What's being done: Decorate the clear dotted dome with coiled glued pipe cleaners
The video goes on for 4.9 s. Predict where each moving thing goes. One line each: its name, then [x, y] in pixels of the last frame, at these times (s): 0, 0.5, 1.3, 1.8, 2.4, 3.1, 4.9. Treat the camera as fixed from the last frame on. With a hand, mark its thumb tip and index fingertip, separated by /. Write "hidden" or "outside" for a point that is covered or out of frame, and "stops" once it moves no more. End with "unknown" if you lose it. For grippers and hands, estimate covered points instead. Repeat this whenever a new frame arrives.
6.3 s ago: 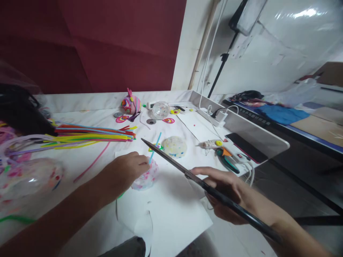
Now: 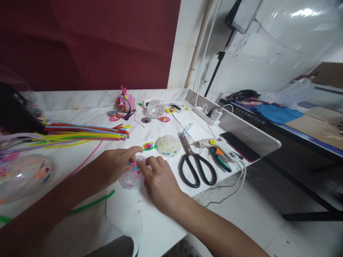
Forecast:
left hand: [129, 162]/[140, 152] [129, 164]/[142, 153] [132, 164]/[145, 153] [129, 156]/[138, 150] [129, 162]/[135, 164] [126, 162]/[135, 161] [102, 139]/[109, 133]
right hand: [149, 176]/[138, 163] [151, 178]/[138, 168] [151, 178]/[140, 166] [154, 175]/[139, 163] [154, 174]/[139, 165] [155, 171]/[138, 164] [135, 133]/[135, 133]

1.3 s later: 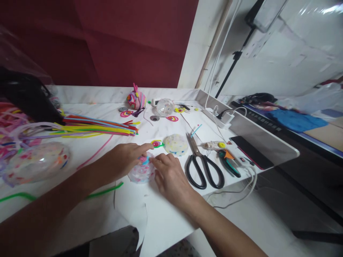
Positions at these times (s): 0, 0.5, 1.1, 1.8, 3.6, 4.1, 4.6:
pink coiled ornament with ears and tassels: [137, 99] [137, 99] [137, 99] [137, 99] [137, 99] [134, 98] [126, 97]
left hand: [140, 158]/[153, 149] [138, 150]/[147, 146] [138, 156]/[143, 159] [135, 156]/[143, 156] [112, 132]/[118, 127] stops
right hand: [158, 173]/[148, 161] [160, 171]/[147, 158] [161, 171]/[146, 160] [161, 168]/[146, 159] [145, 128]/[145, 129] [129, 105]/[132, 103] [115, 108]/[119, 105]

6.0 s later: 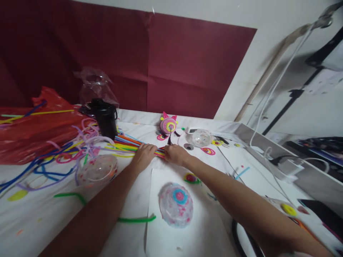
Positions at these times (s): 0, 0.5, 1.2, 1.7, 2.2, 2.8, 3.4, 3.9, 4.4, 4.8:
yellow pipe cleaner: hidden [178, 151] [183, 151] [165, 152] [168, 151] [172, 149] [215, 137] [271, 143] [298, 180] [240, 160]
right hand: [163, 158]/[164, 153] [201, 152]/[199, 150] [217, 149]/[210, 152] [180, 158]/[180, 151] unknown

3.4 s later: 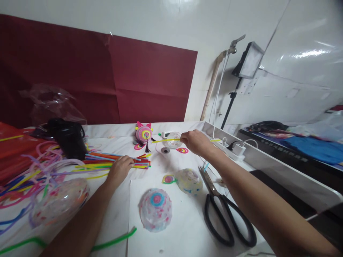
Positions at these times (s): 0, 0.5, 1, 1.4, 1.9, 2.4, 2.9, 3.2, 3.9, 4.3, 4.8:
yellow pipe cleaner: [181, 139] [209, 138] [222, 161] [194, 155] [190, 141] [177, 150] [170, 154] [170, 156] [157, 160] [156, 162] [154, 167]
torn white paper sheet: [169, 238] [169, 238] [169, 238] [169, 238] [169, 238] [169, 238] [169, 238] [169, 238] [169, 238] [169, 238] outside
right hand: [184, 140]/[182, 144] [206, 151]/[208, 152] [208, 171]/[208, 172] [178, 189]/[176, 188] [172, 174]/[170, 167] [166, 179]/[167, 176] [160, 186]/[164, 181] [160, 190]/[165, 183] [160, 188]/[162, 184] [160, 190]/[161, 185] [159, 195]/[159, 189]

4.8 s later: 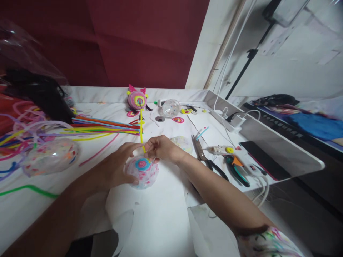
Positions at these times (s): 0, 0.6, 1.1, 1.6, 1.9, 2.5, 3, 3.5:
yellow pipe cleaner: [141, 132] [140, 136] [136, 138] stops
left hand: [137, 178]/[143, 148] [142, 171]/[151, 153] [143, 168]/[148, 160] [142, 168]/[150, 163] [142, 169]/[150, 164] [143, 168]/[149, 165] [144, 170]/[150, 162] [140, 167]/[150, 165]
right hand: [145, 158]/[146, 152] [145, 159]/[146, 147] [152, 158]/[150, 150] [169, 161]/[163, 158] [161, 166]/[157, 172] [216, 157]/[214, 160] [272, 181]/[272, 175] [338, 189]/outside

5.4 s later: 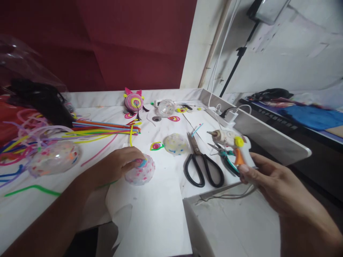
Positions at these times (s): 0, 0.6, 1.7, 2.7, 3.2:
white hot glue gun with orange trigger: [234, 142] [191, 145] [184, 150] [175, 156] [175, 156]
right hand: [233, 167]/[237, 157] [194, 171]/[190, 167] [187, 167]/[182, 169] [177, 170]/[179, 175] [177, 170]/[179, 174]

